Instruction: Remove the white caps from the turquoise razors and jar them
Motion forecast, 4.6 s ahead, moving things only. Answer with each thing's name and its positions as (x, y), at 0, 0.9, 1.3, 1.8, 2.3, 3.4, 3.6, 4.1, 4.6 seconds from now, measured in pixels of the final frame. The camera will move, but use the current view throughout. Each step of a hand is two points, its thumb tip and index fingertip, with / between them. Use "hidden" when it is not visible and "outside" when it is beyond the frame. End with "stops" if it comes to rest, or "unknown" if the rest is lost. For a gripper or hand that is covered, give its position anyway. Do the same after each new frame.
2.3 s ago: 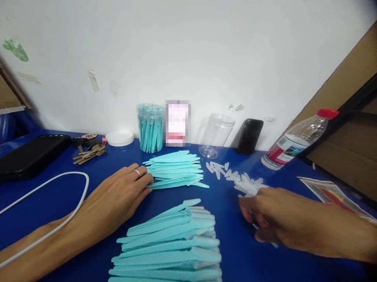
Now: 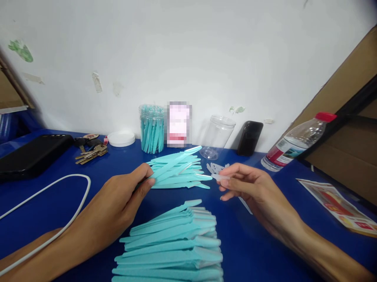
small bunch of turquoise razors: (174, 164) (183, 179) (183, 177) (179, 169) (168, 157) (179, 173) (179, 176) (180, 179) (183, 186)
turquoise razor: (183, 179) (192, 194) (191, 193) (182, 197) (172, 238) hidden hidden hidden hidden
translucent white cap: (220, 178) (217, 192) (217, 192) (210, 194) (204, 232) hidden hidden hidden hidden
left hand: (152, 179)/(142, 195) (157, 196)/(154, 209) (158, 190)/(152, 206) (149, 185)/(147, 196) (144, 174)/(140, 186) (152, 185)/(151, 194) (153, 186)/(148, 201) (152, 189)/(147, 203) (153, 195)/(147, 211)
right hand: (217, 180)/(221, 177) (210, 197)/(217, 193) (210, 198)/(207, 190) (211, 196)/(210, 199) (206, 232)/(201, 242) (243, 196)/(248, 198) (243, 199)/(244, 203) (225, 176)/(221, 174) (229, 166)/(234, 173)

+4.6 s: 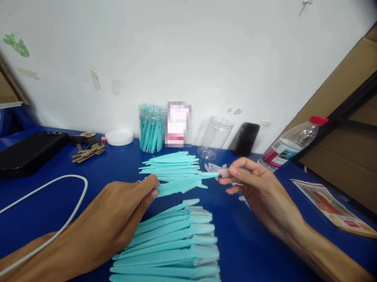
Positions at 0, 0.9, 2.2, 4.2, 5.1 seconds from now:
turquoise razor: hidden (187, 188) (179, 185) hidden hidden
turquoise razor: hidden hidden (160, 155) (166, 183) (168, 187)
translucent white cap: (224, 173) (215, 182) (210, 189) hidden hidden
translucent white cap: hidden hidden hidden (217, 172) (206, 190)
left hand: (152, 193)/(146, 209) (155, 199)/(151, 217) (134, 162)/(139, 152) (157, 184)/(163, 188) (160, 189)/(161, 190)
right hand: (227, 166)/(232, 173) (219, 177)/(226, 182) (210, 188)/(216, 198) (220, 175)/(222, 181) (207, 191)/(214, 191)

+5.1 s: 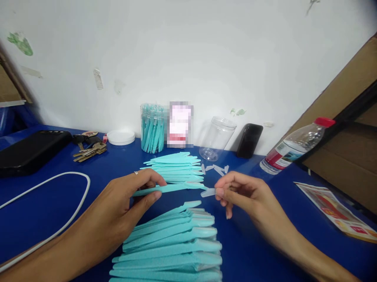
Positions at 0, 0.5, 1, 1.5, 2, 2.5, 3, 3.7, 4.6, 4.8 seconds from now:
turquoise razor: (170, 188) (170, 189) (176, 205) (173, 201) (172, 208) (171, 211) stops
turquoise razor: hidden hidden hidden hidden hidden hidden hidden (169, 192) (170, 181) (171, 180)
translucent white cap: (209, 193) (210, 189) (204, 203) (200, 197) (196, 204) stops
left hand: (162, 191)/(163, 191) (162, 191)/(165, 188) (164, 208)/(172, 210) (163, 200)/(168, 202) (160, 207)/(164, 214) (163, 201)/(167, 217) (156, 190)/(166, 189) (155, 190)/(156, 196) (152, 177)/(160, 180) (153, 176)/(162, 180)
right hand: (210, 194)/(217, 194) (211, 197)/(220, 195) (206, 212)/(211, 206) (202, 202)/(207, 203) (198, 210)/(204, 207) (218, 180)/(215, 183) (222, 173)/(216, 167) (220, 181)/(217, 187) (217, 184)/(216, 188) (217, 185)/(216, 188)

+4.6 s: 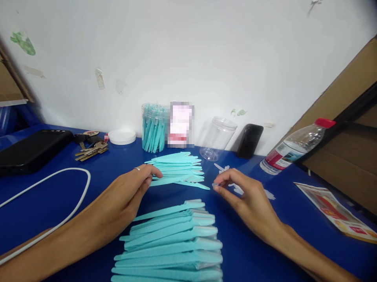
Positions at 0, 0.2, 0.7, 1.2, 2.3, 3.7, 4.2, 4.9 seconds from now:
turquoise razor: (171, 180) (172, 179) (177, 188) (177, 188) (179, 205) (172, 196) (175, 208) (172, 209)
translucent white cap: (215, 186) (214, 185) (211, 187) (212, 188) (210, 200) (205, 195) (199, 203) (194, 201)
left hand: (153, 176)/(161, 179) (154, 175)/(163, 179) (155, 184)/(166, 185) (156, 186)/(168, 186) (172, 197)/(174, 205) (165, 193)/(160, 202) (163, 205)/(161, 214) (168, 203)/(161, 217)
right hand: (217, 184)/(216, 188) (217, 185)/(217, 188) (210, 188)/(207, 187) (216, 188)/(211, 190) (221, 201)/(209, 202) (199, 197)/(205, 198) (197, 212)/(207, 205) (220, 176)/(218, 178)

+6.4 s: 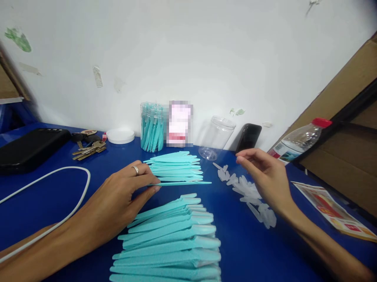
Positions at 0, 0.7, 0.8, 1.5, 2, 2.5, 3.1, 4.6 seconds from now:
turquoise razor: (179, 183) (178, 184) (178, 183) (178, 182) (178, 181) (179, 180) (185, 192) (169, 195)
translucent white cap: hidden hidden hidden (221, 185) (219, 173) (219, 174) (212, 183) (194, 190)
left hand: (158, 184)/(160, 194) (158, 184)/(160, 195) (159, 184)/(160, 195) (160, 184)/(156, 199) (162, 184)/(157, 199) (162, 184)/(157, 201) (168, 200)/(165, 218) (154, 201)/(159, 205)
right hand: (237, 156)/(236, 159) (226, 180)/(220, 186) (226, 178)/(219, 182) (220, 180)/(216, 182) (223, 173)/(227, 176) (224, 173)/(227, 174) (219, 182)/(225, 185) (231, 167)/(236, 166)

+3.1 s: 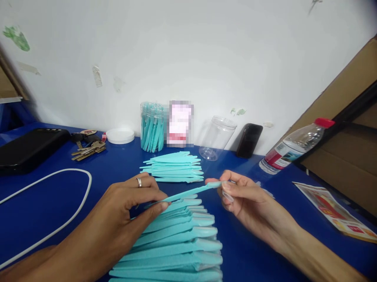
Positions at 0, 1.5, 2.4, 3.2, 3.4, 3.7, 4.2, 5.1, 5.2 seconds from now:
turquoise razor: (186, 193) (170, 196) (170, 200) hidden hidden hidden hidden hidden hidden
translucent white cap: (214, 185) (195, 192) (189, 191) hidden hidden hidden hidden hidden hidden
pile of capped turquoise razors: (172, 245) (172, 245) (172, 245) (172, 245) (172, 245) (172, 245) (173, 243) (175, 239) (175, 238)
left hand: (169, 201)/(166, 220) (155, 202)/(160, 206) (162, 200)/(170, 201) (166, 198)/(172, 201) (166, 198)/(170, 203) (167, 198)/(172, 197) (162, 243)/(174, 189) (152, 268)/(182, 204) (152, 265)/(182, 199)
right hand: (221, 184)/(227, 187) (233, 168)/(237, 167) (231, 183)/(235, 186) (232, 184)/(234, 187) (233, 184)/(235, 187) (236, 181)/(234, 185) (229, 183)/(234, 190) (234, 170)/(234, 171) (234, 171)/(234, 171)

